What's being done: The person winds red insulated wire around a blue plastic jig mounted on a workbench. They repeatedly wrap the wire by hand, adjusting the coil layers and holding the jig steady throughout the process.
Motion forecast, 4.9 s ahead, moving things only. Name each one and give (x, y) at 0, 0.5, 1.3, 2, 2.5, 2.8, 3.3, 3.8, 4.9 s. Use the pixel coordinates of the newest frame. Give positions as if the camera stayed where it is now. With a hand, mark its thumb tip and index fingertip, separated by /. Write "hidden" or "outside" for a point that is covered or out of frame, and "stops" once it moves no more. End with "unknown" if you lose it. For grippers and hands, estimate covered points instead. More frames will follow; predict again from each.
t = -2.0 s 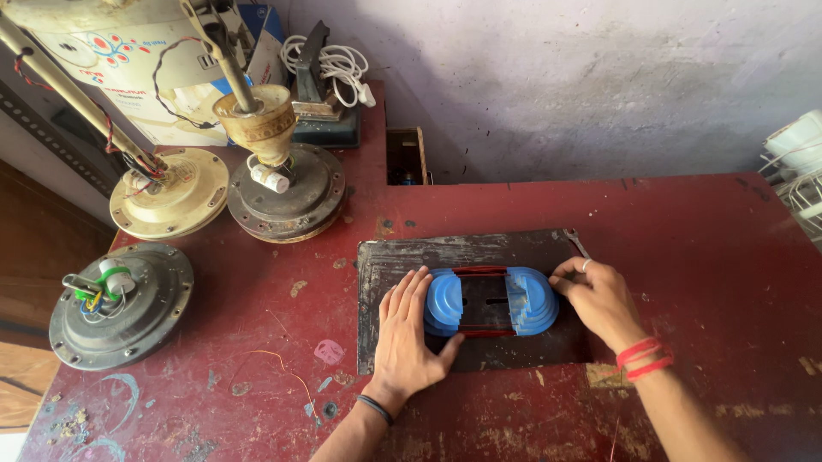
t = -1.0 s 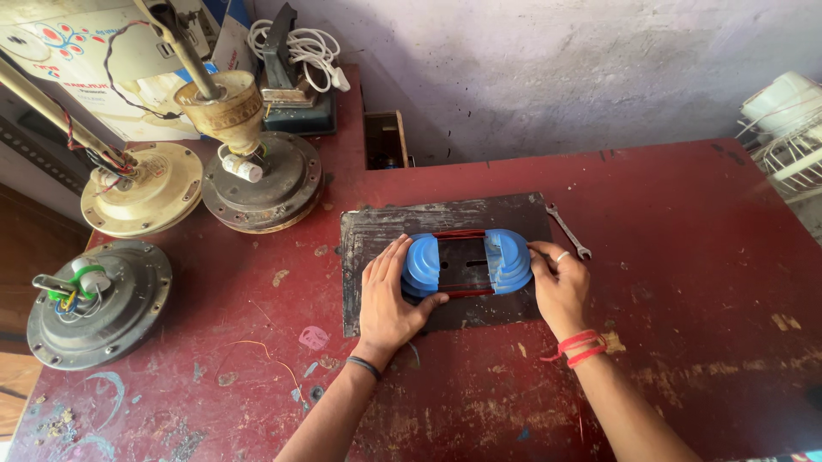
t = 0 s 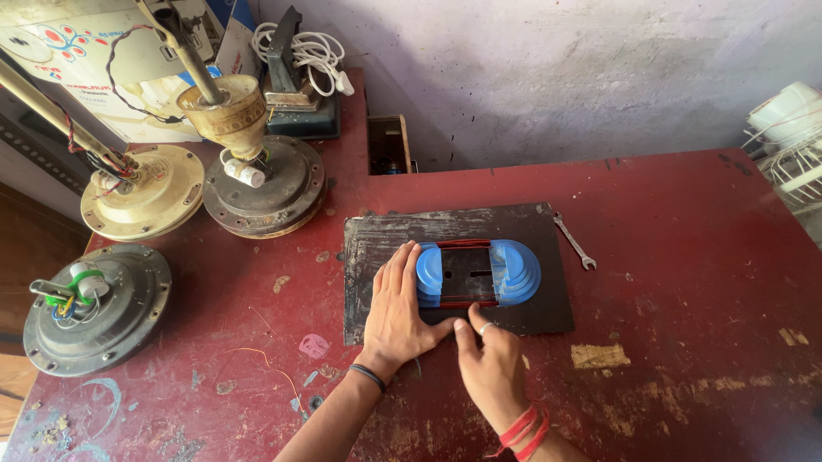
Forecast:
left hand: (455, 320)/(413, 244) (454, 305)/(411, 247) (406, 298)/(405, 249) (400, 280)/(406, 254) (389, 282)/(400, 260) (421, 307)/(408, 247) (443, 307)/(412, 245) (446, 318)/(412, 244) (437, 310)/(411, 253)
right hand: (461, 325)/(475, 304) (410, 348)/(429, 316) (484, 303)/(475, 309) (436, 214)/(458, 209) (459, 224)/(482, 217) (502, 234)/(509, 229) (546, 276)/(545, 270) (502, 325)/(510, 311) (434, 338)/(433, 326)

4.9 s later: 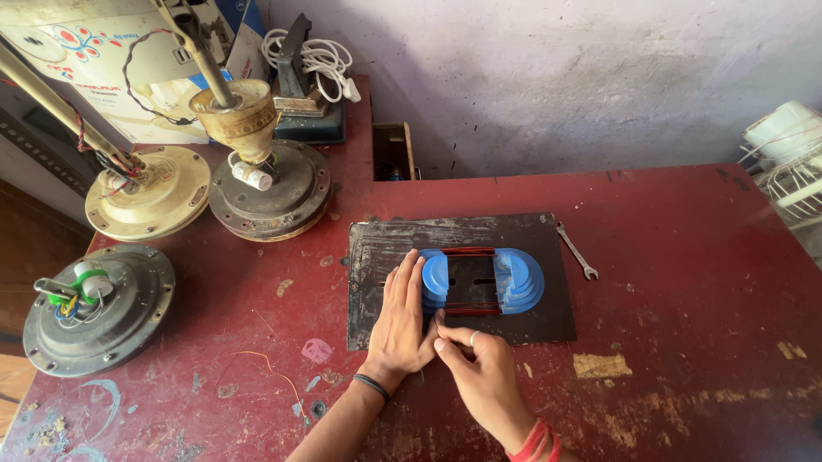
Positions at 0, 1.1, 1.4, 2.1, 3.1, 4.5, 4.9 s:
left hand: (442, 314)/(417, 256) (404, 283)/(409, 258) (404, 285)/(410, 255) (404, 298)/(415, 256) (446, 310)/(419, 252) (449, 313)/(417, 254) (432, 311)/(419, 261)
right hand: (439, 342)/(437, 330) (449, 218)/(458, 213) (442, 215)/(461, 214) (508, 244)/(520, 249) (535, 303)/(534, 299) (423, 346)/(424, 353) (436, 343)/(428, 332)

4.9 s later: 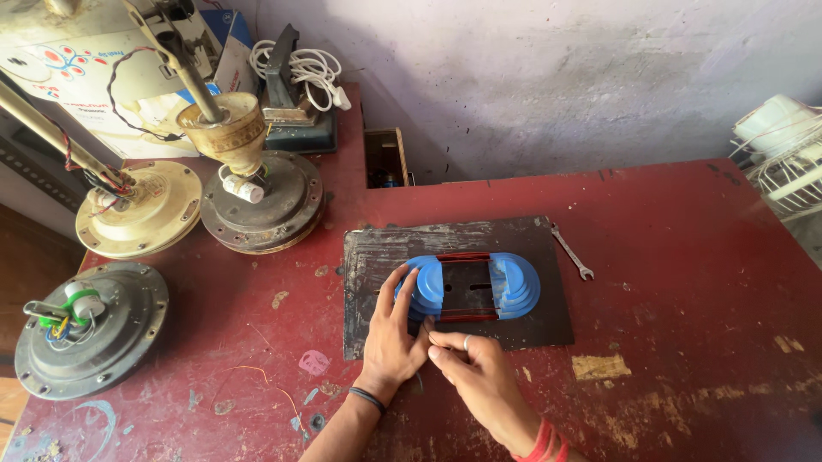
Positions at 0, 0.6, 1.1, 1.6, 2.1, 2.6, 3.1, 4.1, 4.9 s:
red insulated wire: (467, 316) (449, 311) (468, 318) stops
left hand: (429, 319)/(413, 269) (402, 303)/(404, 266) (397, 294)/(400, 270) (399, 300)/(405, 271) (433, 321)/(405, 263) (447, 313)/(407, 260) (414, 262)/(411, 253) (464, 266)/(460, 264) (400, 291)/(413, 238)
right hand: (433, 350)/(426, 339) (457, 310)/(458, 305) (429, 232)/(447, 227) (461, 235)/(473, 233) (520, 254)/(514, 250) (532, 256)/(527, 250) (526, 251)/(528, 252) (527, 254)/(533, 257) (525, 248)/(530, 250)

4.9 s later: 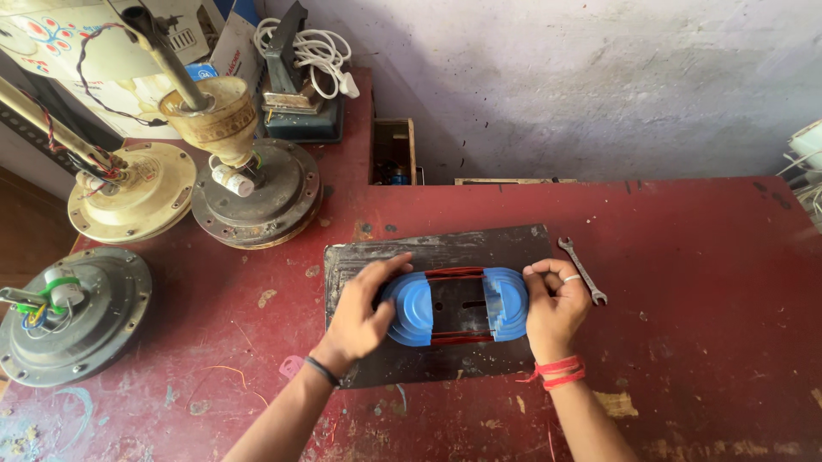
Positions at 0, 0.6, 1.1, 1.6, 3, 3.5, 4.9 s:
left hand: (387, 306)/(406, 250) (432, 351)/(413, 268) (431, 351)/(408, 273) (432, 353)/(400, 269) (411, 351)/(402, 278) (402, 351)/(404, 282) (384, 302)/(391, 283)
right hand: (530, 268)/(535, 270) (540, 290)/(538, 291) (530, 329)/(532, 315) (488, 356)/(500, 338) (447, 395)/(429, 386) (426, 432)/(416, 444) (486, 248)/(500, 242)

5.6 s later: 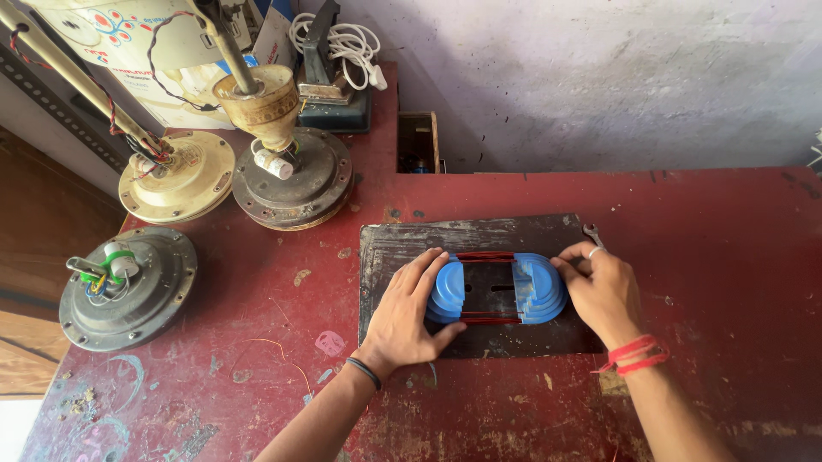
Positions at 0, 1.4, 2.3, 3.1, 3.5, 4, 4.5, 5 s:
left hand: (459, 327)/(443, 253) (466, 332)/(441, 251) (458, 327)/(436, 255) (424, 311)/(426, 259) (413, 294)/(414, 254) (413, 281)/(417, 257) (414, 301)/(425, 258) (463, 323)/(437, 253)
right hand: (558, 261)/(561, 262) (496, 343)/(509, 326) (408, 389)/(419, 356) (507, 338)/(491, 333) (475, 272)/(474, 269) (472, 230)/(489, 225) (513, 242)/(519, 238) (552, 260)/(554, 261)

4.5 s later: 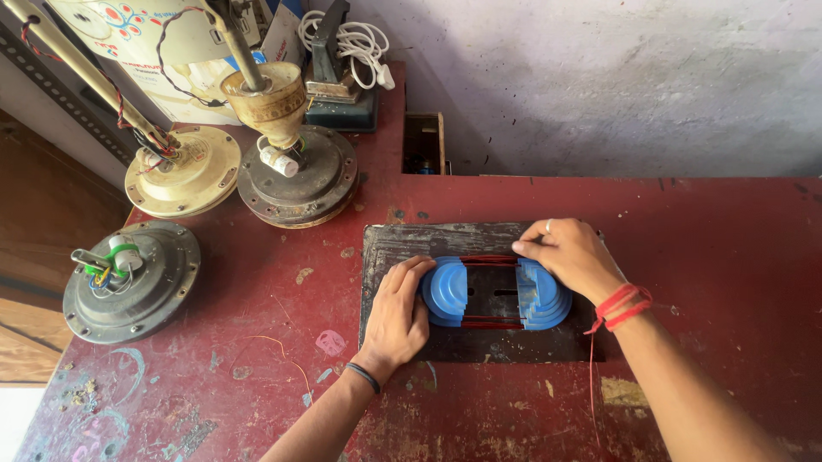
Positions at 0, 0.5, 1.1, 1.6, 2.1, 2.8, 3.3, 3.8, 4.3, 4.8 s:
left hand: (418, 303)/(430, 260) (467, 326)/(442, 255) (467, 326)/(440, 254) (463, 328)/(445, 256) (477, 342)/(433, 257) (445, 325)/(439, 259) (428, 316)/(434, 264) (414, 292)/(429, 255) (412, 291)/(435, 262) (463, 332)/(446, 258)
right hand: (518, 246)/(524, 242) (557, 265)/(559, 266) (568, 311)/(567, 309) (509, 353)/(511, 333) (428, 361)/(421, 357) (503, 361)/(491, 368) (515, 297)/(516, 291) (464, 227)/(470, 226) (506, 246)/(518, 243) (560, 269)/(560, 274)

